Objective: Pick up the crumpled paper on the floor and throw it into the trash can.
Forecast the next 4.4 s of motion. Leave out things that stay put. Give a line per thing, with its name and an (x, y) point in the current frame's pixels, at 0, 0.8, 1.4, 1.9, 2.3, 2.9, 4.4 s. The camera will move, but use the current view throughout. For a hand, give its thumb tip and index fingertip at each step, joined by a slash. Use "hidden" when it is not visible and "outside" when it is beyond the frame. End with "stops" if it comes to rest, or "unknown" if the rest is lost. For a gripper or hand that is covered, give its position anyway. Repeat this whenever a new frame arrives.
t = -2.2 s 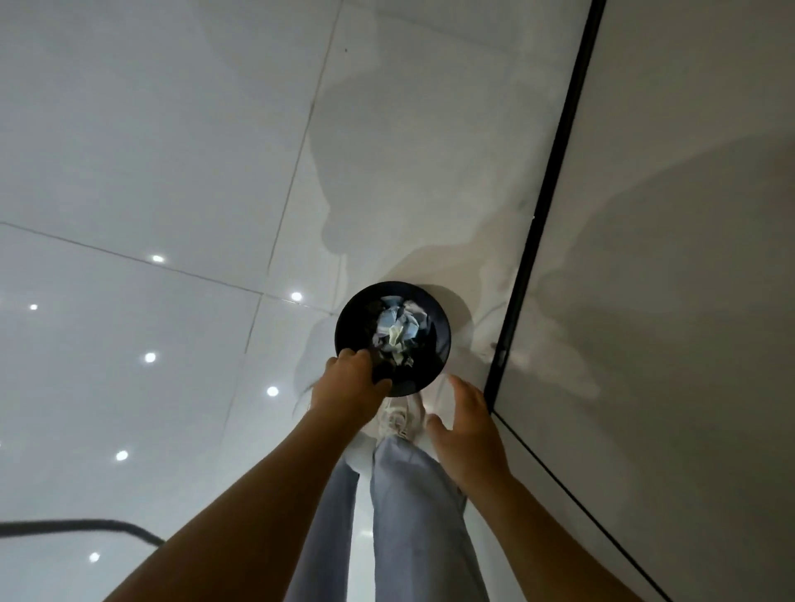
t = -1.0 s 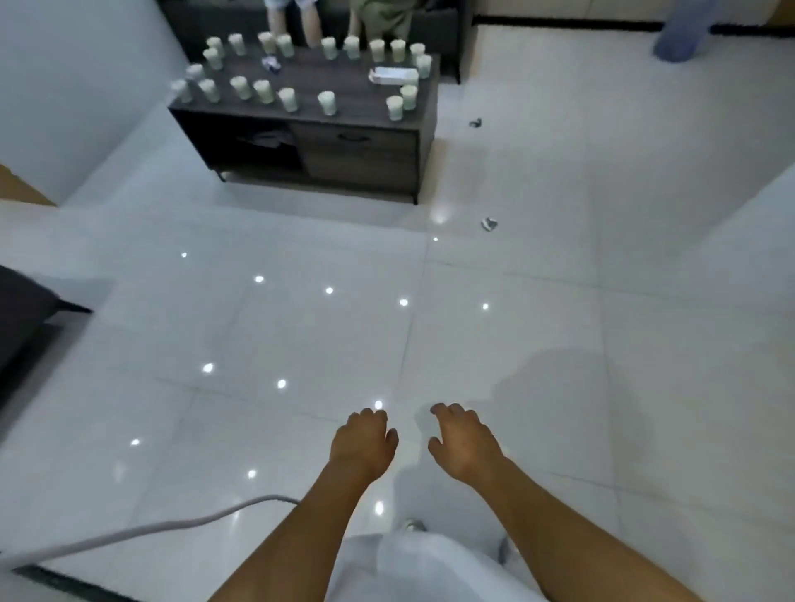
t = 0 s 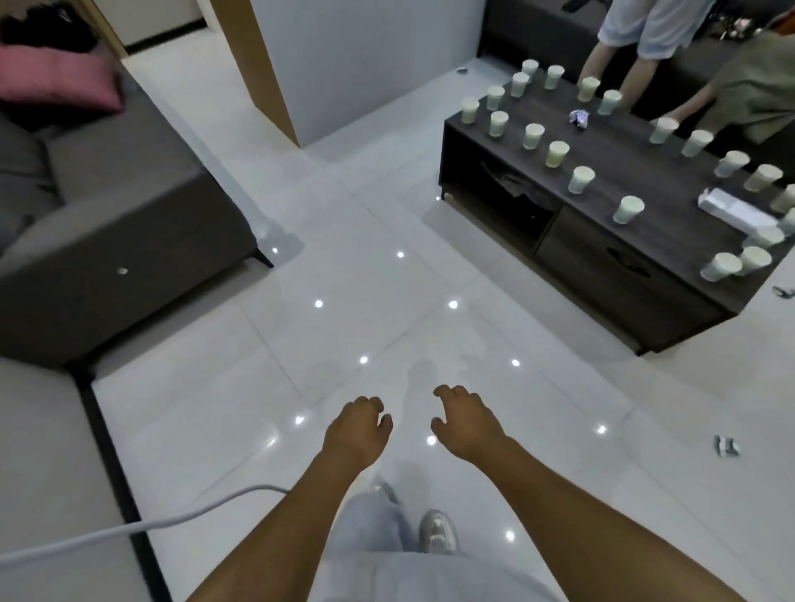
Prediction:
left hand: (386, 408)/(380, 403) (327, 167)/(323, 176) (364, 54)/(361, 65) (373, 1)/(371, 10) outside outside (457, 55)/(456, 57)
right hand: (436, 416)/(438, 390) (357, 172)/(362, 166) (388, 60)/(391, 59) (393, 8)/(398, 10) outside outside (469, 58)/(472, 57)

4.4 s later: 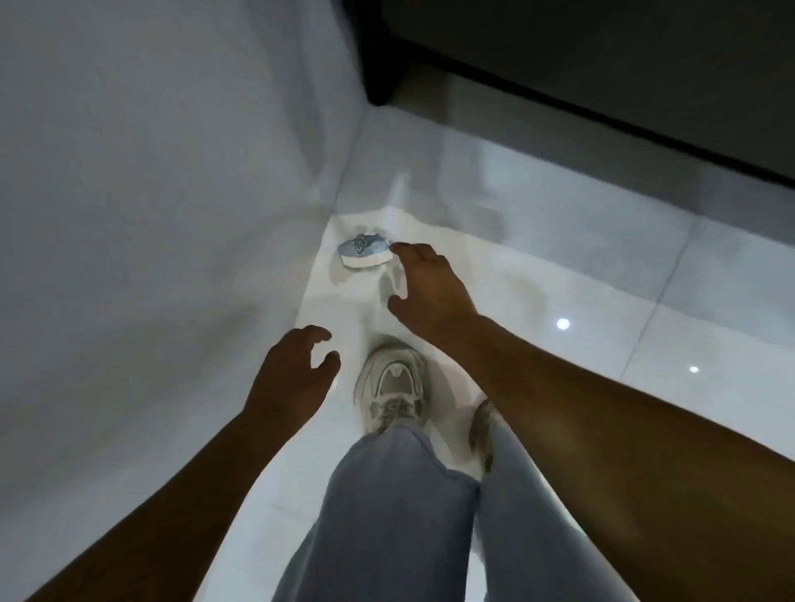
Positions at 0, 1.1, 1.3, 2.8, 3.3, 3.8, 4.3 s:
crumpled blue-white paper cup: (365, 249) (558, 514) outside (674, 422) outside hidden hidden
crumpled blue-white paper: (782, 496) (782, 496) (782, 496) (785, 484) outside hidden hidden
left hand: (336, 348)/(331, 331) (555, 547)/(590, 497) outside (676, 440)/(709, 413) outside unknown
right hand: (396, 297)/(395, 242) (569, 566)/(571, 466) outside (768, 485)/outside outside unknown

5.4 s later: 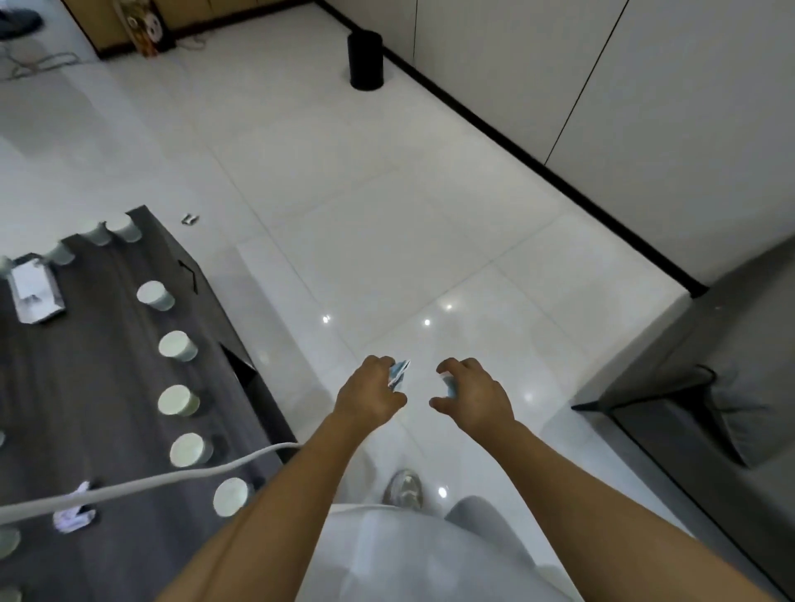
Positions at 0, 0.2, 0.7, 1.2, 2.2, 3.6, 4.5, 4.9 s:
crumpled blue-white paper cup: (397, 372) (394, 306) (403, 151) (385, 65) outside outside (357, 8) hidden
crumpled blue-white paper: (448, 384) (446, 311) (435, 159) (406, 68) outside outside hidden hidden
left hand: (399, 395)/(391, 385) (396, 323)/(389, 314) (404, 161)/(400, 155) (381, 70)/(381, 67) outside outside (363, 8)/(359, 12) outside/(342, 2)
right hand: (431, 398)/(440, 370) (430, 322)/(437, 300) (428, 164)/(427, 152) (403, 71)/(402, 63) outside outside (370, 5)/(369, 6) outside

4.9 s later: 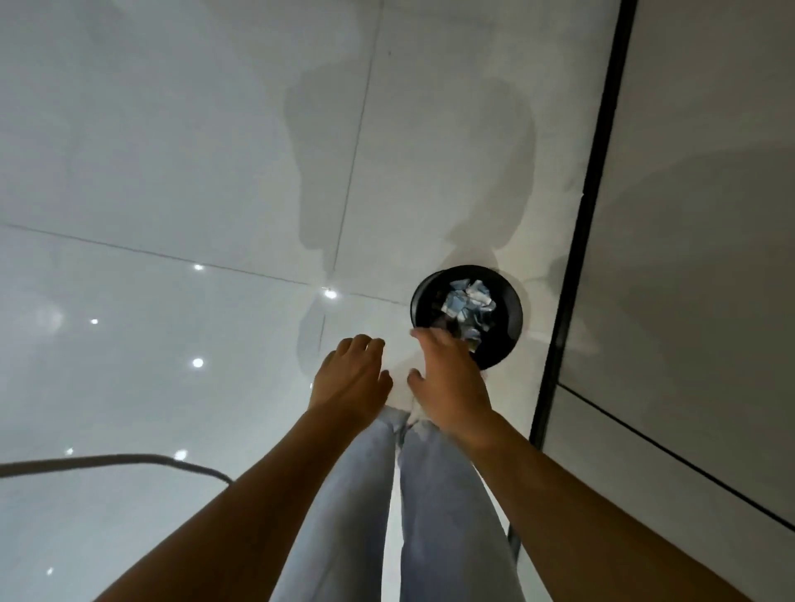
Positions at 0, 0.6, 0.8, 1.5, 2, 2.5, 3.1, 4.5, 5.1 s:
left hand: (390, 361)/(382, 334) (20, 473)/(31, 450) outside outside outside outside outside outside outside
right hand: (409, 363)/(412, 321) (62, 453)/(65, 407) outside outside outside outside outside outside outside

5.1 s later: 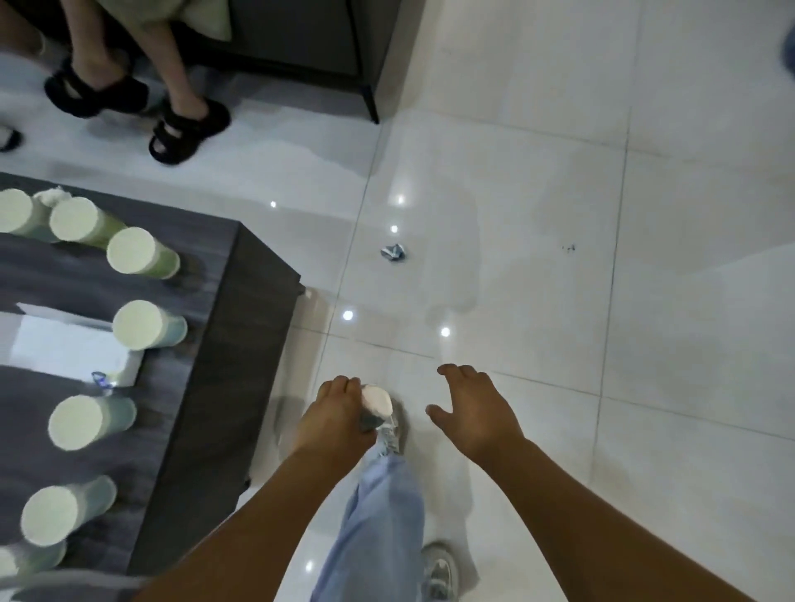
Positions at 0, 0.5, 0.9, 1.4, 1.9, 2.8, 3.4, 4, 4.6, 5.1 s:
crushed blue-white paper cup: (375, 406) (355, 279) (356, 225) (359, 257) (359, 268) (275, 227) outside hidden hidden hidden
crumpled blue-white paper: (393, 253) (393, 253) (393, 253) (393, 253) (390, 252) (266, 179) outside hidden hidden hidden
left hand: (380, 418)/(364, 378) (358, 283)/(344, 254) (364, 218)/(344, 204) (365, 252)/(350, 247) (366, 264)/(351, 257) (285, 212)/(233, 223) outside unknown
right hand: (425, 398)/(437, 361) (400, 253)/(408, 228) (396, 199)/(396, 181) (388, 244)/(385, 224) (393, 256)/(384, 246) (277, 188)/(220, 177) outside unknown

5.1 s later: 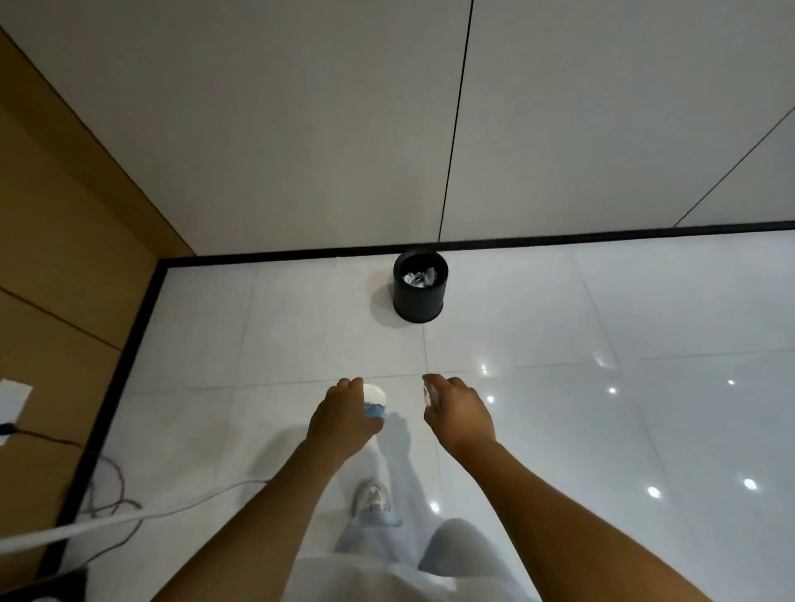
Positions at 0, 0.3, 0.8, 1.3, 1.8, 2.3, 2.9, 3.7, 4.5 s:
crushed blue-white paper cup: (374, 401) (354, 316) (389, 197) (393, 206) (411, 231) (440, 224) hidden hidden hidden
crumpled blue-white paper: (430, 395) (409, 314) (428, 205) (429, 207) hidden hidden hidden hidden hidden
left hand: (383, 413)/(362, 386) (362, 322)/(346, 305) (393, 201)/(383, 191) (399, 208)/(388, 204) (418, 233)/(410, 226) (439, 224)/(440, 223) (490, 246)/(495, 248) (683, 598)/(696, 592) outside
right hand: (434, 403)/(425, 372) (409, 320)/(407, 299) (426, 206)/(427, 193) (425, 208)/(433, 201) (428, 243)/(437, 242) (450, 243)/(460, 242) (489, 265)/(510, 271) outside outside

